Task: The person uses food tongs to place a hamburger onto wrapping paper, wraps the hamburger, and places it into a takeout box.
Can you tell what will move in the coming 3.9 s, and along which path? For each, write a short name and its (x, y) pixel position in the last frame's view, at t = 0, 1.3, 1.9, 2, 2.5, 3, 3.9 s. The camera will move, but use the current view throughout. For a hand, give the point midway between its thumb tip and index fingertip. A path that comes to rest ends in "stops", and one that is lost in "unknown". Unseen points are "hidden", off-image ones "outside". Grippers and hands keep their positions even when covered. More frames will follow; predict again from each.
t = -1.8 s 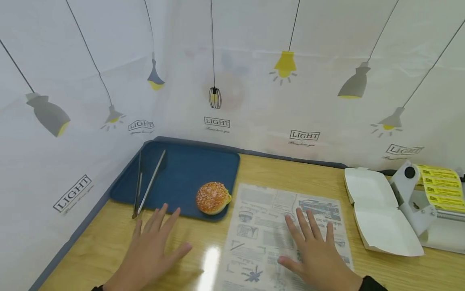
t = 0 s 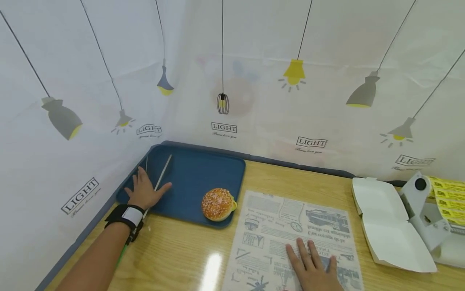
metal food tongs: (155, 184) (192, 176) (233, 202) (241, 203) (261, 217) (283, 229) (286, 231)
left hand: (160, 174) (196, 162) (237, 181) (245, 184) (265, 197) (259, 195) (261, 202)

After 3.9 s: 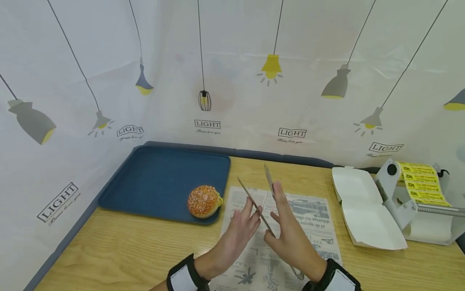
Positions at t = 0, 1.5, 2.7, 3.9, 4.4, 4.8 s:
metal food tongs: (269, 222) (270, 207) (240, 206) (236, 209) (239, 202) (272, 207)
sesame hamburger: (204, 202) (204, 202) (204, 202) (201, 204) (202, 193) (231, 193)
left hand: (245, 196) (161, 205) stops
right hand: (271, 204) (266, 198) (229, 200) (224, 203) (229, 195) (260, 199)

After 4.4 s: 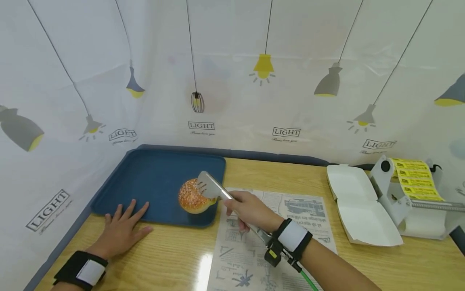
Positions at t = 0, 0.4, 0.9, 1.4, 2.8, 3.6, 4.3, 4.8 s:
metal food tongs: (234, 204) (268, 208) (305, 237) (323, 249) (325, 216) (283, 203) (256, 207) (241, 207)
sesame hamburger: (196, 196) (225, 196) (261, 219) (280, 233) stops
left hand: (155, 213) (157, 211) (157, 212) (157, 212) (156, 213) (233, 194) (243, 191) (245, 195)
right hand: (224, 197) (255, 200) (291, 226) (310, 242) (317, 201) (281, 189) (273, 189) (265, 195)

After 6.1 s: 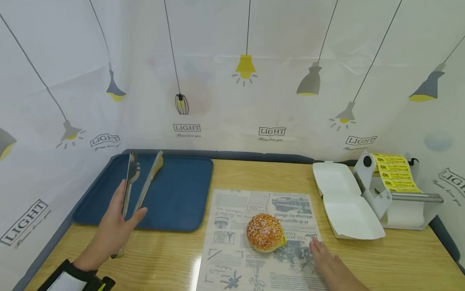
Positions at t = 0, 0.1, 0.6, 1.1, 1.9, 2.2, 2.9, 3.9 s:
metal food tongs: (134, 200) (130, 200) (117, 204) (116, 207) stops
left hand: (141, 190) (137, 190) (124, 193) (124, 196) (123, 199) (118, 190) (249, 170) (293, 201)

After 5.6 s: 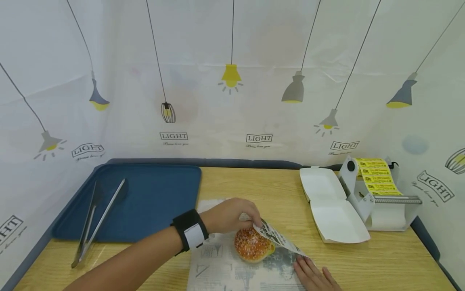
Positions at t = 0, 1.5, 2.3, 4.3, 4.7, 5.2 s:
newsprint wrapping paper: (251, 254) (255, 257) (261, 256) (265, 254) stops
left hand: (257, 222) (248, 250) (253, 249) (254, 247) (257, 239) (257, 227)
right hand: (288, 277) (300, 275) (266, 250) (263, 275) (272, 251) (281, 246)

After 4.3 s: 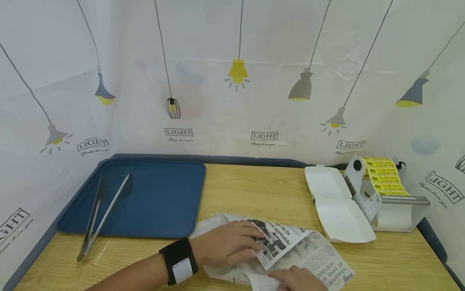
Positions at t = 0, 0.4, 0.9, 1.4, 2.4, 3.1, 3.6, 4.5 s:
left hand: (259, 245) (261, 237) (261, 225) (263, 224) (264, 232) (269, 243) stops
right hand: (268, 273) (277, 249) (286, 245) (287, 228) (284, 225) (276, 228) (275, 236) (351, 258)

